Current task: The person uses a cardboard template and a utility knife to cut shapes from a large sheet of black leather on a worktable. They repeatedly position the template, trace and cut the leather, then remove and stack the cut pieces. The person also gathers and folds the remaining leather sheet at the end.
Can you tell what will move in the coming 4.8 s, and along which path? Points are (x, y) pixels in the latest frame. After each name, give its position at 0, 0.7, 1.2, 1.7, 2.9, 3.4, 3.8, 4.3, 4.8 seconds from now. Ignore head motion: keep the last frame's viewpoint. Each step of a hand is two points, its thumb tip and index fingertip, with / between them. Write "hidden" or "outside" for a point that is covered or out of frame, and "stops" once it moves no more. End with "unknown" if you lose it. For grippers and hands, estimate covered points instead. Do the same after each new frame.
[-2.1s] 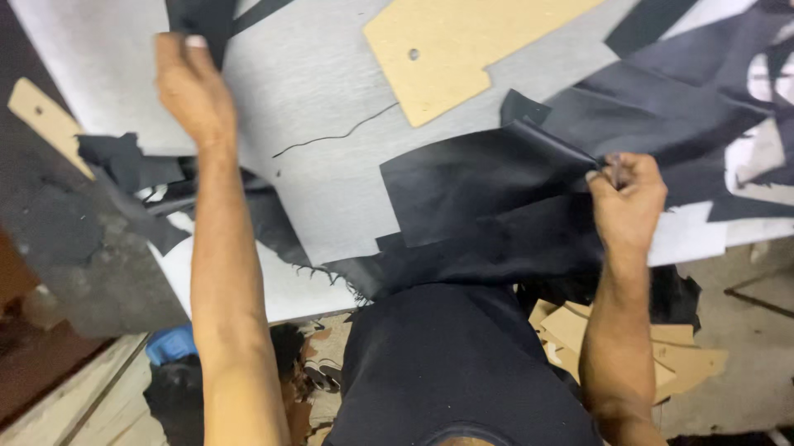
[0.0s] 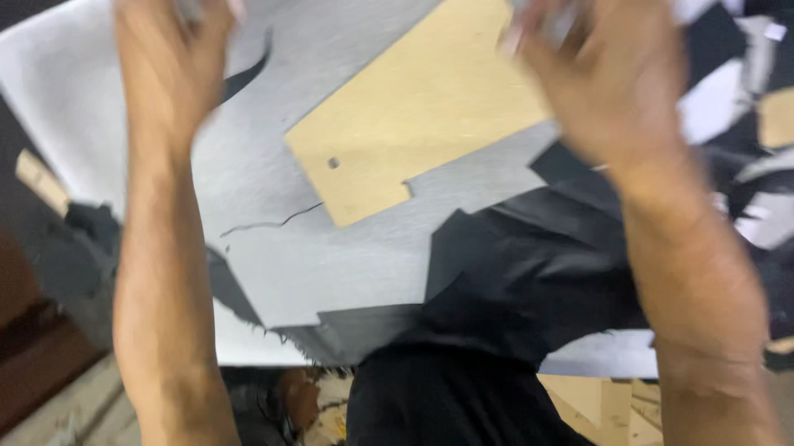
large notched cardboard template: (416, 109) (658, 210) (610, 354) stops
metal utility knife: (527, 25) (726, 359) (621, 363) outside (779, 273) outside hidden hidden hidden
stack of black leather strips: hidden outside outside outside (670, 69) (662, 2) (766, 62) (667, 280) (693, 276)
speckled dark leather scrap: hidden hidden hidden hidden hidden outside (763, 179) (683, 162) (683, 162)
left hand: (272, 37)/outside (678, 290)/(669, 264) (640, 339)/(661, 328) (577, 273)/(603, 258) outside outside (792, 40)/(791, 18) (686, 268)/(685, 260) (701, 304)/(704, 279)
right hand: (496, 65)/(512, 24) (679, 350)/(694, 351) (613, 347)/(615, 343) outside (762, 251)/(789, 246) outside outside outside outside

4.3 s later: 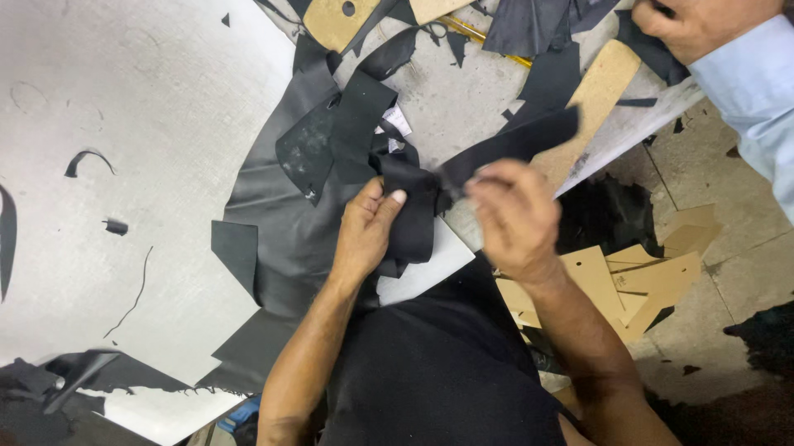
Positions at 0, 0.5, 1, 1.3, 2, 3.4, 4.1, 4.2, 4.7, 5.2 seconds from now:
stack of black leather strips: (407, 211) (412, 198) (389, 165) (394, 162) (398, 173) (427, 151) (437, 99) (437, 99) (439, 97) (440, 92)
rounded cardboard strip template with hole: (586, 111) (586, 111) (595, 90) (576, 107) stops
left hand: (397, 196)/(404, 190) (415, 217)/(419, 196) (384, 209)/(368, 162) (345, 182)/(367, 163) (375, 194)/(382, 172) (422, 174)/(417, 148) (440, 115)/(432, 100) (442, 117)/(435, 94) (444, 116)/(434, 82) (441, 117)/(425, 70)
right hand: (468, 195)/(469, 185) (504, 148)/(504, 142) (535, 127)/(516, 109) (402, 251)/(389, 248) (430, 152)/(441, 107) (544, 63)/(536, 38) (471, 163)/(466, 161) (469, 167)/(464, 161) (470, 163)/(467, 150) (539, 15)/outside

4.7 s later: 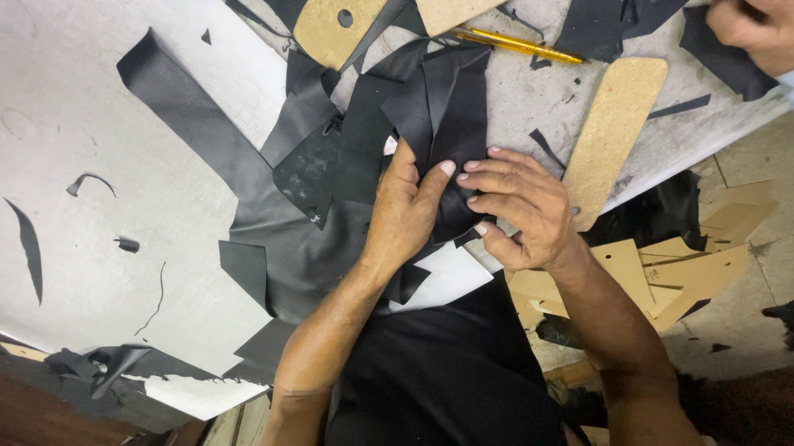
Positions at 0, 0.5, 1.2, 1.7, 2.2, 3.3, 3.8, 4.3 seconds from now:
stack of black leather strips: (444, 136) (444, 129) (440, 131) (462, 189) (452, 200) (343, 233) (319, 206) (293, 229)
plain rectangular cardboard template: (457, 12) (457, 12) (457, 12) (457, 12) (457, 12) (532, 123) (525, 108) (525, 108)
left hand: (450, 164)/(437, 119) (447, 164)/(426, 105) (448, 167)/(432, 109) (440, 210)/(461, 174) (457, 218)/(459, 189) (337, 256)/(334, 224) (326, 224)/(311, 197) (305, 224)/(293, 194)
right hand: (481, 223)/(478, 206) (574, 63)/(596, 31) (542, 187)/(539, 157) (498, 192)/(499, 191) outside (434, 145)/(425, 110) (335, 219)/(318, 171) (323, 219)/(302, 207)

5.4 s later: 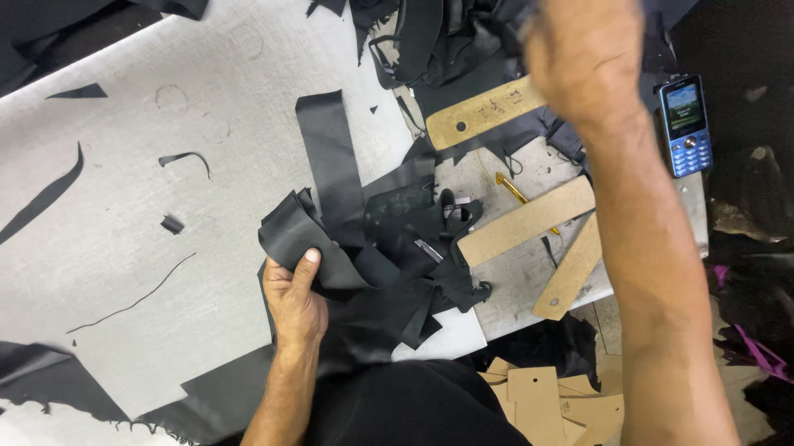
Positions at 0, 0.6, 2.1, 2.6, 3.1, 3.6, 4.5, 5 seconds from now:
large black leather sheet: (354, 328) (354, 328) (354, 328) (354, 328) (354, 328) (354, 328) (354, 328) (413, 271)
ragged triangular leather offcut: (50, 378) (50, 378) (50, 378) (50, 378) (50, 378) (50, 378) (99, 381) (85, 382)
stack of black leather strips: (304, 242) (315, 248) (343, 331) (364, 346) (180, 339) (130, 319) (17, 274) (17, 274)
narrow cardboard template with hole and writing: (494, 109) (666, 144) (593, 237) stops
left hand: (314, 252)/(307, 234) (322, 260)/(314, 236) (334, 333)/(329, 313) (345, 337)/(353, 313) (183, 350)/(160, 331) (75, 359)/(54, 340) (189, 412)/(187, 418) (210, 404)/(190, 394)

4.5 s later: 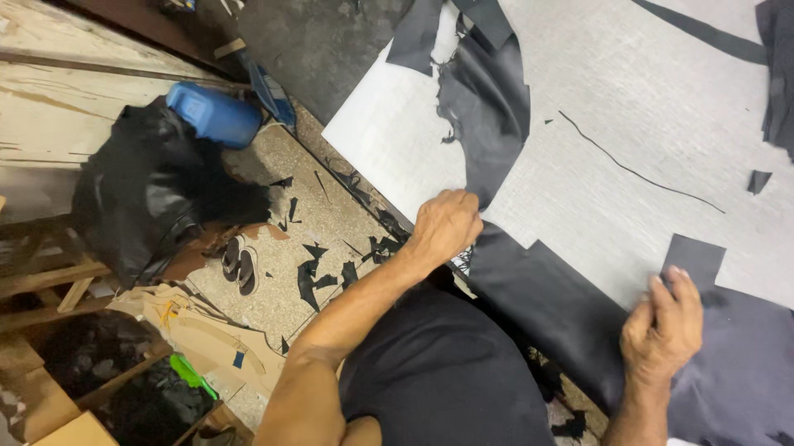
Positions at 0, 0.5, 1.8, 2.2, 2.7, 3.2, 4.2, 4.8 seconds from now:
large black leather sheet: (608, 328) (641, 344) (651, 326) (651, 326) (651, 326) (651, 326) (664, 369) (745, 379)
ragged triangular leather offcut: (486, 111) (471, 98) (479, 180) (464, 187) (480, 245) (523, 176) (539, 191) (525, 174)
left hand: (472, 217)/(465, 217) (503, 241)/(498, 213) (478, 69)/(491, 60) (412, 93)/(414, 93) (431, 152)/(424, 146) (492, 112)/(504, 86) (541, 247)/(575, 205) (631, 328)/(669, 316)
right hand: (652, 294)/(651, 278) (654, 397)/(689, 418) (688, 334)/(710, 339) (531, 238)/(547, 240) (613, 284)/(617, 279) (641, 225)/(662, 224) (669, 422)/outside (639, 433)/(641, 433)

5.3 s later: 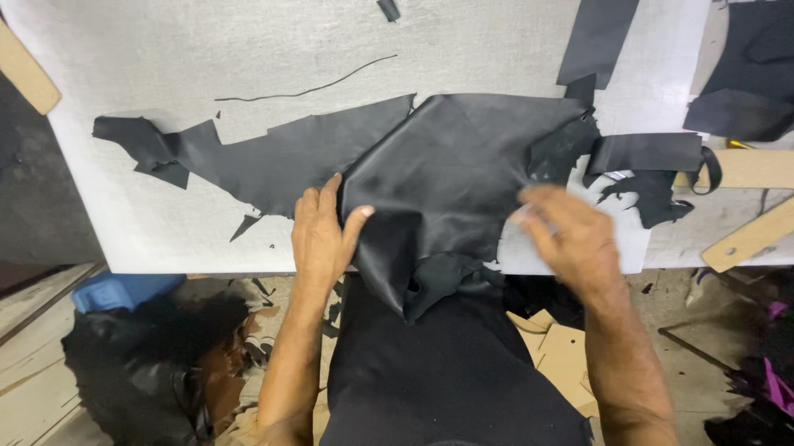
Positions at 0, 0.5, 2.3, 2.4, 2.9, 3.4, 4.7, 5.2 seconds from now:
large black leather sheet: (440, 192) (429, 226) (556, 207) (566, 194) (555, 194) (557, 190) (506, 371) (468, 188)
wide black leather scrap: (754, 56) (754, 56) outside outside (670, 114) (681, 113) hidden hidden
left hand: (365, 208)/(336, 178) (364, 237)/(350, 208) (542, 179)/(551, 130) (546, 184)/(562, 132) (540, 150)/(545, 107) (545, 144)/(542, 110) (374, 379)/(357, 372) (340, 140)/(325, 121)
right hand: (513, 214)/(520, 189) (713, 155)/(723, 136) outside outside (628, 192)/(630, 175) (704, 162)/(700, 150) (758, 411)/(762, 405) (606, 111)/(630, 84)

